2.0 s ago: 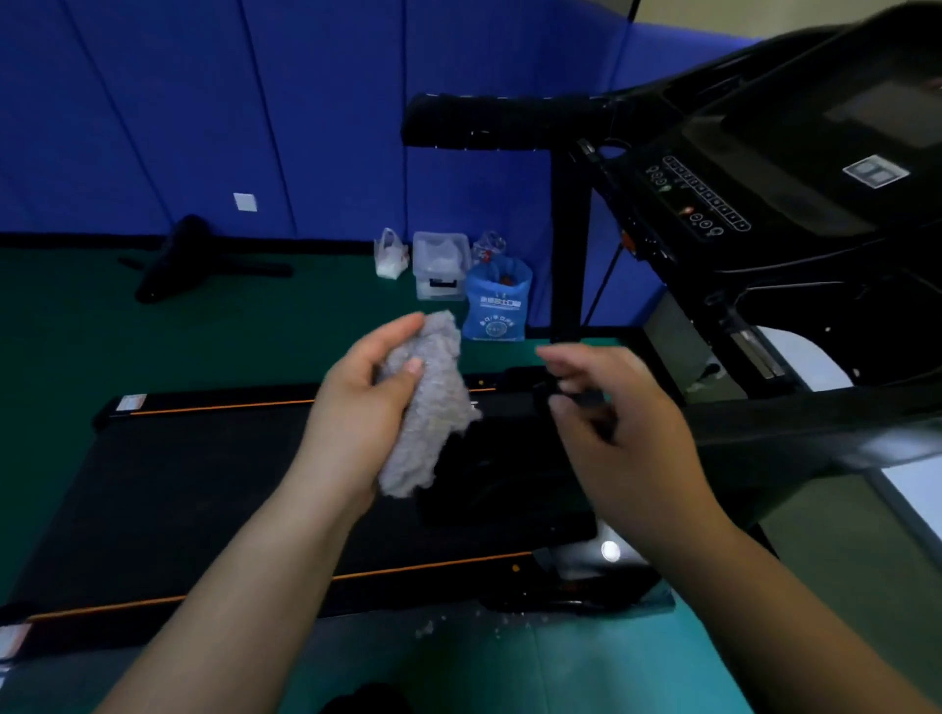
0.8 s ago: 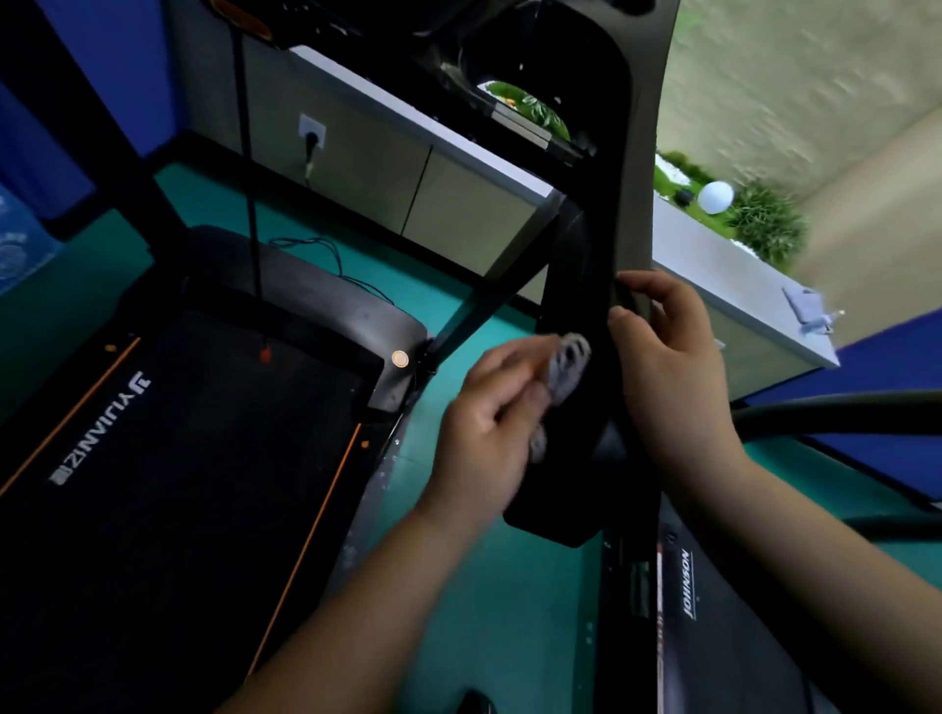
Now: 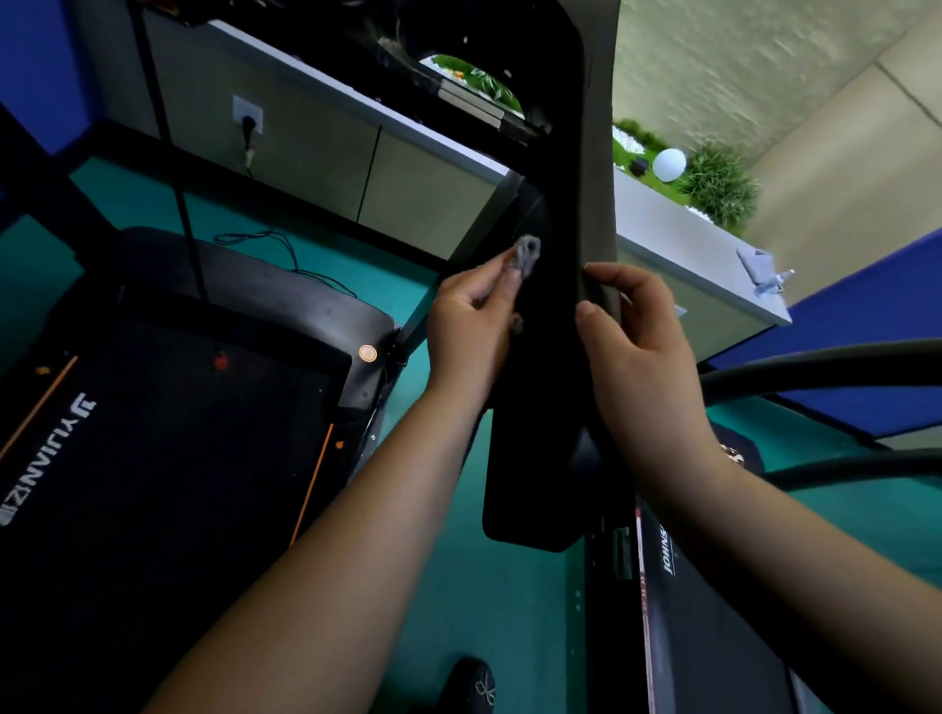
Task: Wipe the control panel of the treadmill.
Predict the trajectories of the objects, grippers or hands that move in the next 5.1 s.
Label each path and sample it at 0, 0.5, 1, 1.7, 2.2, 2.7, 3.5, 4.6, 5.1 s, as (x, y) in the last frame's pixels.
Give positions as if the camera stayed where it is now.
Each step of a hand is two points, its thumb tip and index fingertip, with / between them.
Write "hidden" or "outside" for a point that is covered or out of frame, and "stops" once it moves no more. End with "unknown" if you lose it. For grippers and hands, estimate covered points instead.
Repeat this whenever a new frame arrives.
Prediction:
gray cleaning cloth: (524, 261) (516, 228) (551, 166) (503, 290) (528, 506) (440, 529) (554, 541) (542, 335) (554, 201)
left hand: (515, 270)/(513, 254) (507, 237)/(508, 225) (547, 178)/(545, 158) (500, 295)/(527, 300) (503, 499)/(505, 437) (444, 557)/(404, 509) (501, 512)/(532, 484) (535, 347)/(536, 306) (553, 212)/(551, 195)
right hand: (577, 301)/(578, 264) (574, 301)/(581, 268) (580, 302)/(583, 270) (578, 300)/(581, 268) (575, 297)/(571, 267) (587, 296)/(578, 261) (591, 292)/(582, 261) (574, 285)/(588, 254) (584, 198)/(599, 182)

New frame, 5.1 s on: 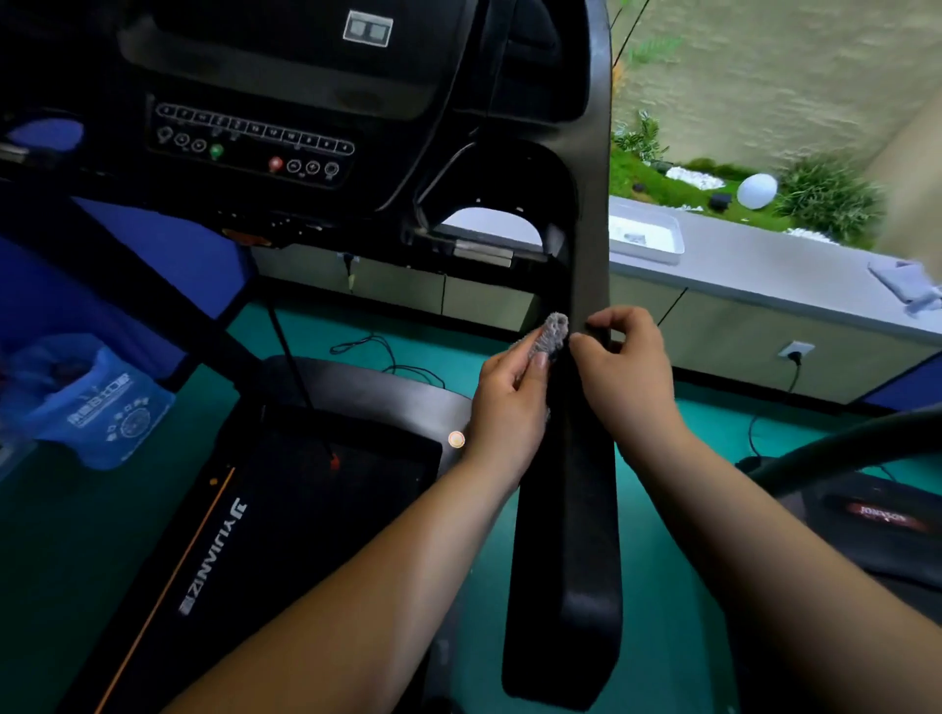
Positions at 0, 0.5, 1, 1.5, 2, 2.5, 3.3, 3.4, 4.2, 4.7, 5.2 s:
gray cleaning cloth: (551, 337) (442, 189) (432, 241) (500, 266) (541, 278) (528, 293) (501, 269) (462, 262) (425, 249) (326, 236) (429, 285)
left hand: (547, 352)/(551, 328) (430, 197)/(434, 177) (397, 270)/(443, 220) (480, 278)/(506, 223) (524, 279)/(531, 253) (536, 292)/(540, 273) (482, 293)/(486, 245) (441, 285)/(449, 234) (383, 245)/(427, 213) (295, 235)/(320, 219) (423, 266)/(438, 286)
right hand: (574, 335)/(586, 318) (563, 305)/(586, 303) stops

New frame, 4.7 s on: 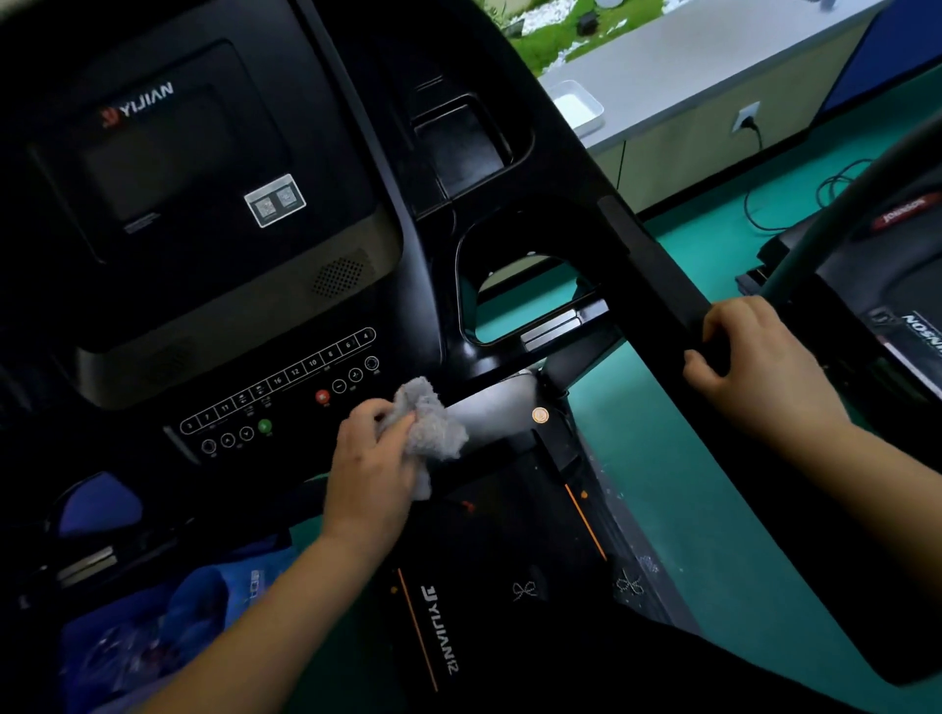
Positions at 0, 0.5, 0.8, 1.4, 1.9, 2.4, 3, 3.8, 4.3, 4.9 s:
gray cleaning cloth: (425, 428) (522, 387) (532, 420) (541, 384) (542, 386) (603, 337) (446, 275) (482, 203) (498, 263) (532, 259)
left hand: (407, 451)/(407, 417) (506, 377)/(526, 380) (523, 418)/(528, 403) (527, 371)/(528, 366) (535, 371)/(527, 367) (592, 321)/(607, 309) (470, 308)/(433, 261) (462, 210)/(483, 174) (480, 283)/(485, 275) (518, 256)/(512, 260)
right hand: (684, 359)/(706, 344) (685, 356)/(706, 340) (685, 357)/(708, 340) (687, 356)/(707, 340) (685, 356)/(709, 341) (686, 359)/(707, 341) (642, 295)/(649, 251) stops

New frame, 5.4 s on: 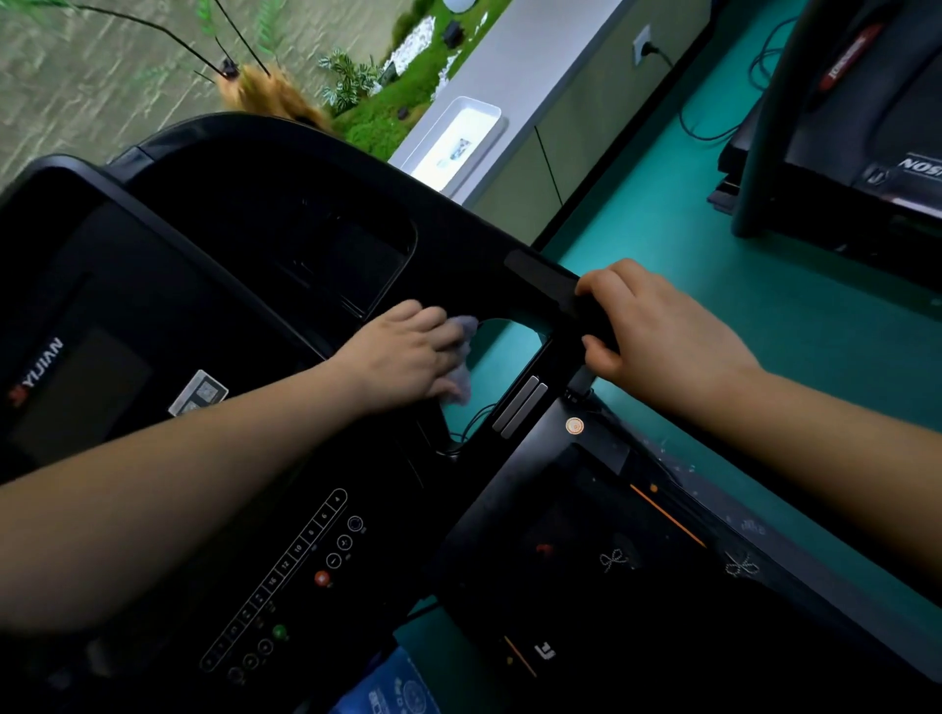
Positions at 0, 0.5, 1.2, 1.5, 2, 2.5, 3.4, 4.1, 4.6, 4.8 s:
gray cleaning cloth: (458, 358) (444, 357) (495, 346) (448, 397) (508, 394) (523, 372) (429, 529) (284, 713) (357, 644) (394, 602)
left hand: (459, 379)/(451, 356) (436, 376)/(431, 363) (483, 368)/(469, 348) (447, 405)/(444, 386) (514, 393)/(497, 382) (540, 432)/(524, 377) (457, 543)/(425, 523) (288, 710)/(274, 713) (353, 641)/(355, 649) (402, 596)/(400, 592)
right hand: (588, 342)/(585, 297) (586, 341)/(583, 297) (587, 341)/(583, 297) (587, 342)/(584, 299) (587, 339)/(583, 295) (587, 342)/(579, 296) (498, 460)/(483, 431) stops

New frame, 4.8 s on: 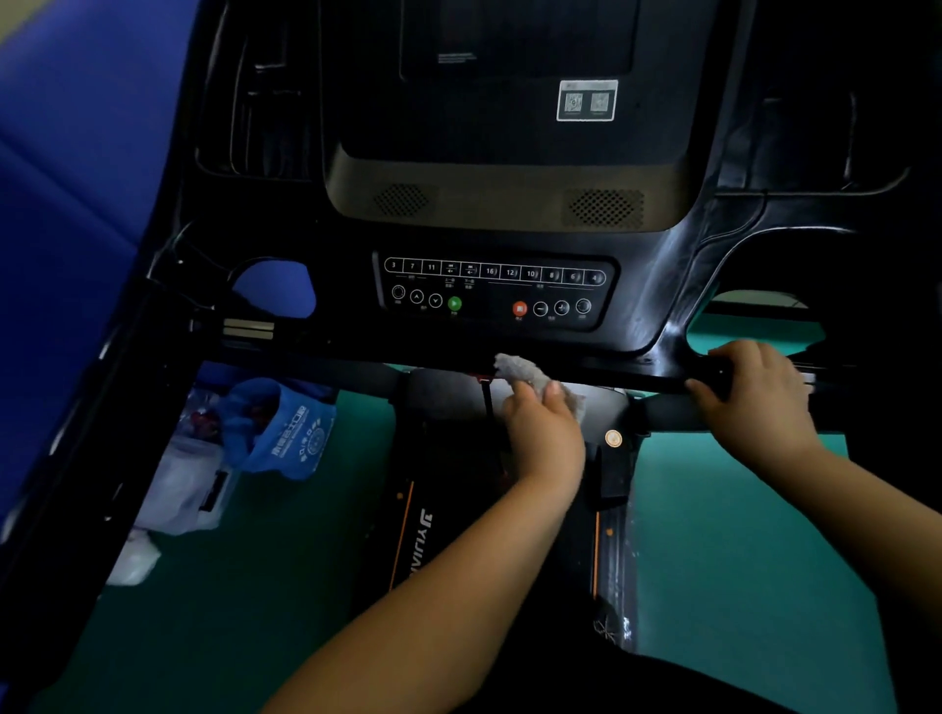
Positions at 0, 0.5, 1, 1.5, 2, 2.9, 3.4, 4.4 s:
gray cleaning cloth: (527, 378) (366, 293) (596, 272) (268, 311) (257, 321) (279, 317) (285, 317) (215, 169)
left hand: (547, 381)/(528, 378) (389, 305)/(371, 278) (578, 319)/(603, 272) (271, 323)/(261, 312) (275, 313)/(259, 324) (295, 331)/(293, 307) (310, 327)/(309, 312) (232, 177)/(219, 165)
right hand: (696, 388)/(722, 363) (652, 370)/(682, 318) (662, 385)/(687, 337) (520, 359)/(519, 283) (463, 337)/(465, 237) (420, 238)/(437, 196) (408, 206)/(434, 186) (406, 199)/(426, 178)

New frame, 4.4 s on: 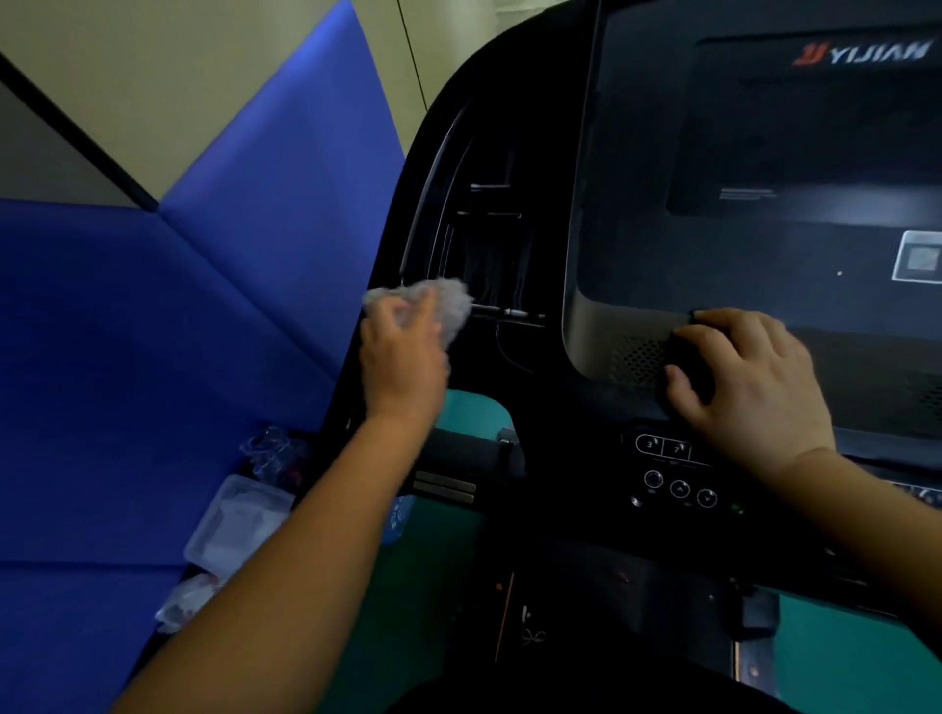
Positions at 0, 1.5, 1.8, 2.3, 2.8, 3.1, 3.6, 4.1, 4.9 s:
gray cleaning cloth: (428, 306) (477, 83) (552, 18) (446, 128) (426, 236) (493, 150) (533, 138) (515, 305) (510, 298)
left hand: (449, 317)/(430, 300) (470, 97)/(457, 37) (552, 39)/outside (438, 139)/(429, 82) (413, 243)/(416, 212) (501, 150)/(483, 146) (549, 142)/(542, 147) (515, 301)/(530, 315) (503, 317)/(511, 310)

